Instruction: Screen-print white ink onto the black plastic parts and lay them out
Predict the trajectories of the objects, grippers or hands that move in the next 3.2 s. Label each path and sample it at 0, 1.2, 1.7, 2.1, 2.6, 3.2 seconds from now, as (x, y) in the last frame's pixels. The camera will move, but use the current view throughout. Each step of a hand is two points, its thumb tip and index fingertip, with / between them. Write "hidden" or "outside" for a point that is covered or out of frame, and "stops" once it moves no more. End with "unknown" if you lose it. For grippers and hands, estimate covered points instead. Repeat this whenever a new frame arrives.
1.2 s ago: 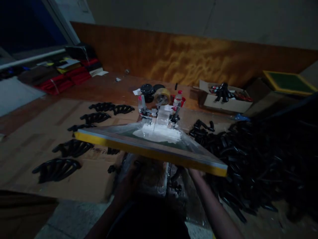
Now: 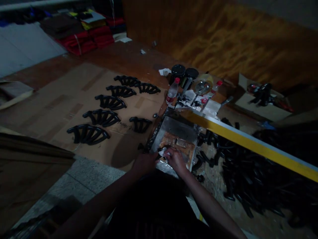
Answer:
white wiping tissue: (163, 153) (161, 148) (161, 146) (167, 137) (181, 156) (216, 163)
black plastic handle part: (157, 157) (157, 156) (159, 155) (160, 154) (180, 167) (204, 175)
left hand: (159, 161)/(157, 157) (158, 161)/(156, 156) (158, 161)/(156, 156) (157, 161)/(157, 155) (176, 171)/(175, 166) (202, 179)/(197, 174)
right hand: (165, 153)/(163, 155) (159, 148)/(162, 150) (158, 147)/(160, 147) (167, 139)/(168, 140) (185, 160)/(188, 160) (219, 165)/(217, 166)

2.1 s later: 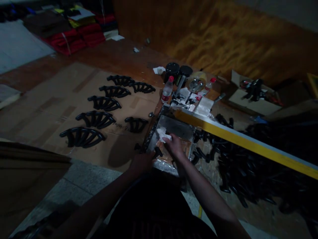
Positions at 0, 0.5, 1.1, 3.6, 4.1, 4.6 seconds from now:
yellow-edged printing screen frame: (226, 131) (226, 131) (226, 131) (226, 131) (226, 131) (195, 149)
white wiping tissue: (163, 135) (175, 153) (207, 158) (206, 123) stops
black plastic handle part: (157, 153) (177, 165) (201, 171) hidden (175, 146) hidden
left hand: (154, 160)/(154, 154) (173, 169)/(172, 164) (198, 175)/(193, 170) (179, 159)/(179, 157) (162, 130)/(161, 127) (165, 129)/(170, 135)
right hand: (163, 138)/(164, 139) (181, 158)/(184, 158) (213, 161)/(212, 161) (209, 141)/(208, 136) (183, 154)/(175, 145) (215, 143)/(211, 145)

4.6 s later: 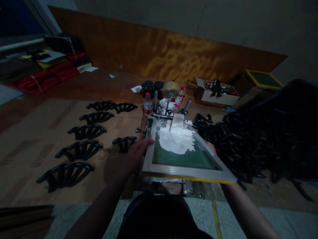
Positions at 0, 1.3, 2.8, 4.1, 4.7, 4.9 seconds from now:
yellow-edged printing screen frame: (179, 149) (171, 155) (189, 128) stops
ink-covered squeegee: (178, 122) (165, 153) (171, 110) stops
black plastic handle part: hidden hidden (166, 153) (138, 162) (120, 171) (120, 172)
left hand: (148, 139)/(155, 143) (150, 159)/(148, 152) (156, 158)/(159, 161) (147, 163)/(143, 165) (123, 162)/(118, 170) (133, 136)/(136, 138)
right hand: (198, 139)/(196, 141) (169, 157)/(166, 156) (171, 154)/(173, 153) unknown

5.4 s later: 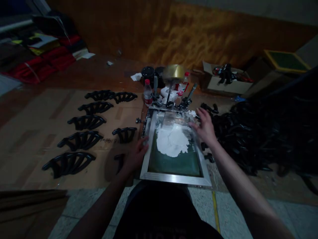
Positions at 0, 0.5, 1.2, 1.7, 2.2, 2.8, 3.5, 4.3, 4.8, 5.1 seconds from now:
yellow-edged printing screen frame: (174, 147) (171, 146) (172, 146) (190, 115) (191, 117) (191, 117) (191, 117) (191, 117) (191, 117) (181, 137)
ink-covered squeegee: (169, 120) (166, 149) (163, 125) (169, 100) stops
black plastic handle part: hidden hidden hidden (168, 144) (161, 144) (153, 143) (158, 139) (110, 137) stops
black plastic handle part: hidden hidden hidden (187, 133) (165, 148) (192, 156) (195, 146) (188, 144) (166, 144) hidden
left hand: (147, 144)/(148, 139) (149, 148)/(148, 141) (148, 146)/(147, 139) (143, 107)/(150, 106) unknown
right hand: (191, 123)/(195, 113) (173, 149)/(169, 149) (168, 131)/(164, 122) (186, 131)/(186, 134) (166, 151)/(163, 150) (190, 152)/(191, 154) (190, 152)/(193, 152) (188, 148)/(185, 140) (173, 150)/(167, 144) (199, 134)/(196, 131)

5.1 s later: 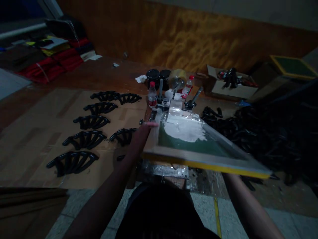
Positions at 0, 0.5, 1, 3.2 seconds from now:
yellow-edged printing screen frame: (186, 141) (174, 149) (174, 148) (202, 122)
ink-covered squeegee: (175, 109) (168, 131) (167, 150) (182, 102)
left hand: (148, 125)/(158, 127) (152, 150)/(152, 142) (152, 150)/(152, 143) (116, 143)/(112, 146)
right hand: (203, 138)/(200, 134) (173, 136)/(171, 135) (175, 153)/(171, 152) (200, 145)/(200, 148)

